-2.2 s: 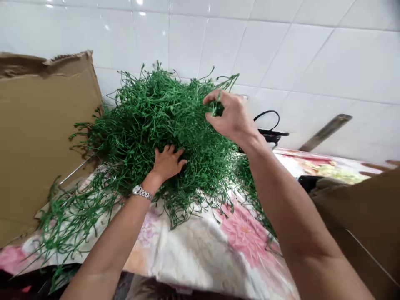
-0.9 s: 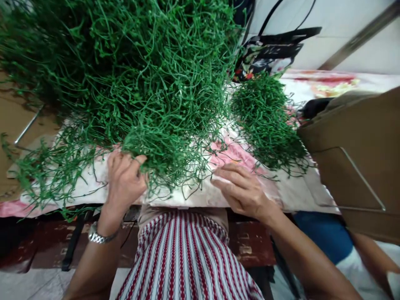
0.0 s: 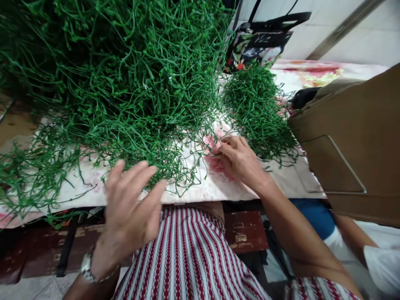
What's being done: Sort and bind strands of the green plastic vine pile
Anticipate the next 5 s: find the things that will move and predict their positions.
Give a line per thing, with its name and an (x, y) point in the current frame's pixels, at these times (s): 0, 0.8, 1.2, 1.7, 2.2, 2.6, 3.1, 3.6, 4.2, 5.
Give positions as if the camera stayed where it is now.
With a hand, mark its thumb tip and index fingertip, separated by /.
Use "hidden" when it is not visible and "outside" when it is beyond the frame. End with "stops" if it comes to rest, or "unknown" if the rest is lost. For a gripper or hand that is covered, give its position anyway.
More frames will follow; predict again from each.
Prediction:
few green plastic vine strands: (214, 148) (218, 151) (252, 154) (271, 151) (337, 112) hidden hidden hidden hidden hidden
green plastic vine strand: hidden hidden hidden hidden hidden hidden (201, 168) (269, 138) hidden hidden
green plastic vine strand: hidden hidden hidden hidden hidden hidden hidden hidden (182, 171) (217, 158)
left hand: (151, 196)/(166, 179) (160, 182)/(168, 176) (162, 183)/(168, 177) (172, 180)/(180, 172) (215, 184)/(220, 176) (170, 183)/(179, 175) (155, 180)/(166, 177) (151, 181)/(161, 179) (137, 201)/(148, 194) (170, 178)/(177, 173)
right hand: (221, 153)/(217, 151) (221, 154)/(218, 153) (255, 157)/(255, 152) (271, 153)/(266, 151) (348, 107)/(341, 100) (233, 149)/(229, 137) (212, 167)/(207, 166) (271, 141)/(262, 127) (193, 172)/(186, 170) (227, 161)/(218, 159)

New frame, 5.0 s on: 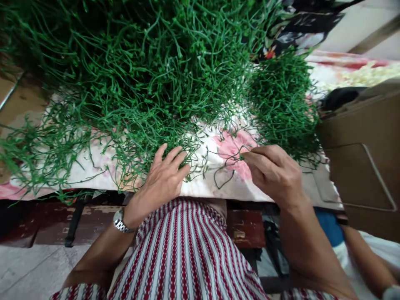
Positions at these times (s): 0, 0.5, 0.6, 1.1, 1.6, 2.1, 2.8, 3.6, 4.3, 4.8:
green plastic vine strand: (238, 157) (320, 131) hidden hidden hidden hidden hidden hidden hidden hidden
tuft of green plastic vine strands: hidden hidden hidden hidden hidden hidden (205, 164) (198, 156) (261, 150) hidden
left hand: (182, 172)/(190, 167) (181, 173)/(189, 169) (181, 174)/(189, 169) (180, 174)/(189, 169) (175, 175)/(187, 170) (158, 171)/(172, 164) (154, 169)/(168, 161) (167, 169)/(170, 151) (133, 151)/(138, 138) (145, 157)/(142, 140)
right hand: (247, 161)/(239, 158) (312, 134)/(310, 121) (283, 149)/(277, 143) (274, 156)/(271, 156) (236, 177)/(232, 179) (205, 179)/(194, 164) (223, 173)/(214, 166) (202, 160)/(193, 154) (246, 152)/(245, 145) unknown

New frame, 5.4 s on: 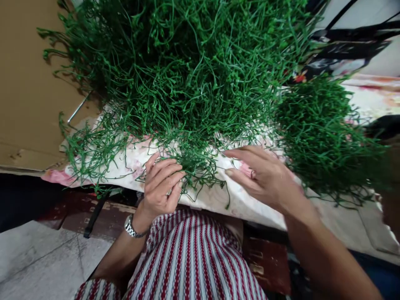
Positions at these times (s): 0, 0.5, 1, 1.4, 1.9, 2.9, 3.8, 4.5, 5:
small bundle of green vine sprigs: hidden (220, 171) (226, 169) (237, 162) (245, 174) (237, 190) (237, 180) (234, 188) (258, 180)
left hand: (179, 182)/(186, 175) (190, 210)/(203, 207) (221, 162)/(230, 164) (229, 152)/(233, 151) (233, 165)/(241, 165) (233, 181)/(239, 188) (234, 183)/(236, 181) (234, 195)/(228, 198) (233, 186)/(227, 192)
right hand: (229, 169)/(226, 156) (230, 171)/(228, 170) (230, 173)/(228, 172) (240, 170)/(242, 163) (245, 176)/(241, 176) (233, 172)/(231, 178) (237, 180)/(234, 175) (235, 191)/(236, 191) (243, 186)/(237, 175)

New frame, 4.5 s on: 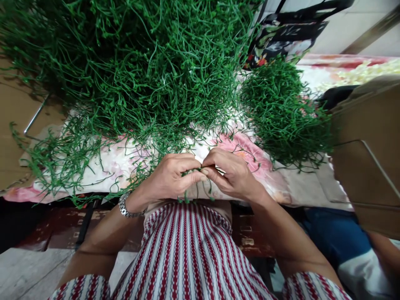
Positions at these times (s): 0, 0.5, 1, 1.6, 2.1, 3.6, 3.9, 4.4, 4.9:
small bundle of green vine sprigs: (204, 169) (221, 157) (200, 167) (229, 151) (202, 155) (201, 159) (197, 164) (198, 162) (216, 160)
left hand: (205, 175)/(200, 180) (202, 168)/(198, 175) (192, 166)/(186, 176) (189, 154)/(198, 155) (194, 153)/(197, 146) (193, 155)/(191, 160) (189, 156)/(189, 163) (189, 155)/(185, 162) (169, 148)/(170, 154)
right hand: (204, 172)/(205, 172) (208, 166)/(204, 157) (199, 167)/(199, 170) (221, 151)/(216, 155) (191, 159)/(194, 154) (189, 164)/(188, 148) (193, 163)/(195, 168) (191, 163)/(195, 172) (207, 154)/(207, 161)

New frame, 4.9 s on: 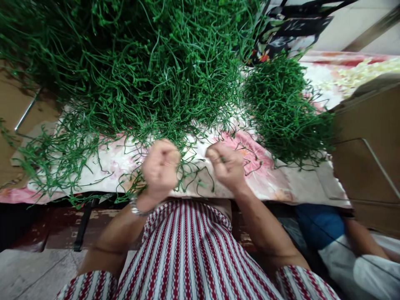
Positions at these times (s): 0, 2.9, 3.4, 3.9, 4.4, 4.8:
left hand: (173, 146)/(174, 153) (146, 243)/(153, 240) (190, 165)/(201, 144) (204, 157)/(206, 163) stops
right hand: (211, 152)/(211, 160) (208, 152)/(205, 153) (207, 154)/(207, 155) (211, 155)/(211, 153) (212, 157)/(211, 165) (213, 150)/(210, 156)

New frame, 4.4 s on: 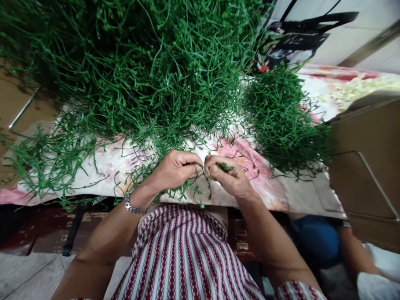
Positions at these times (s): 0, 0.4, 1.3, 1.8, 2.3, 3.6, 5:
small bundle of green vine sprigs: (223, 168) (220, 164) (212, 174) (230, 159) (214, 195) (250, 158) (212, 172)
left hand: (201, 167)/(203, 174) (202, 167)/(204, 173) (202, 173)/(194, 181) (203, 166)/(199, 172) (195, 151)/(190, 166) (181, 157)/(179, 157) (195, 164)/(189, 164)
right hand: (210, 164)/(209, 173) (211, 158)/(208, 163) (208, 173)/(205, 173) (214, 158)/(207, 162) (202, 182)/(198, 174) (232, 154)/(232, 161) (200, 168)/(198, 166)

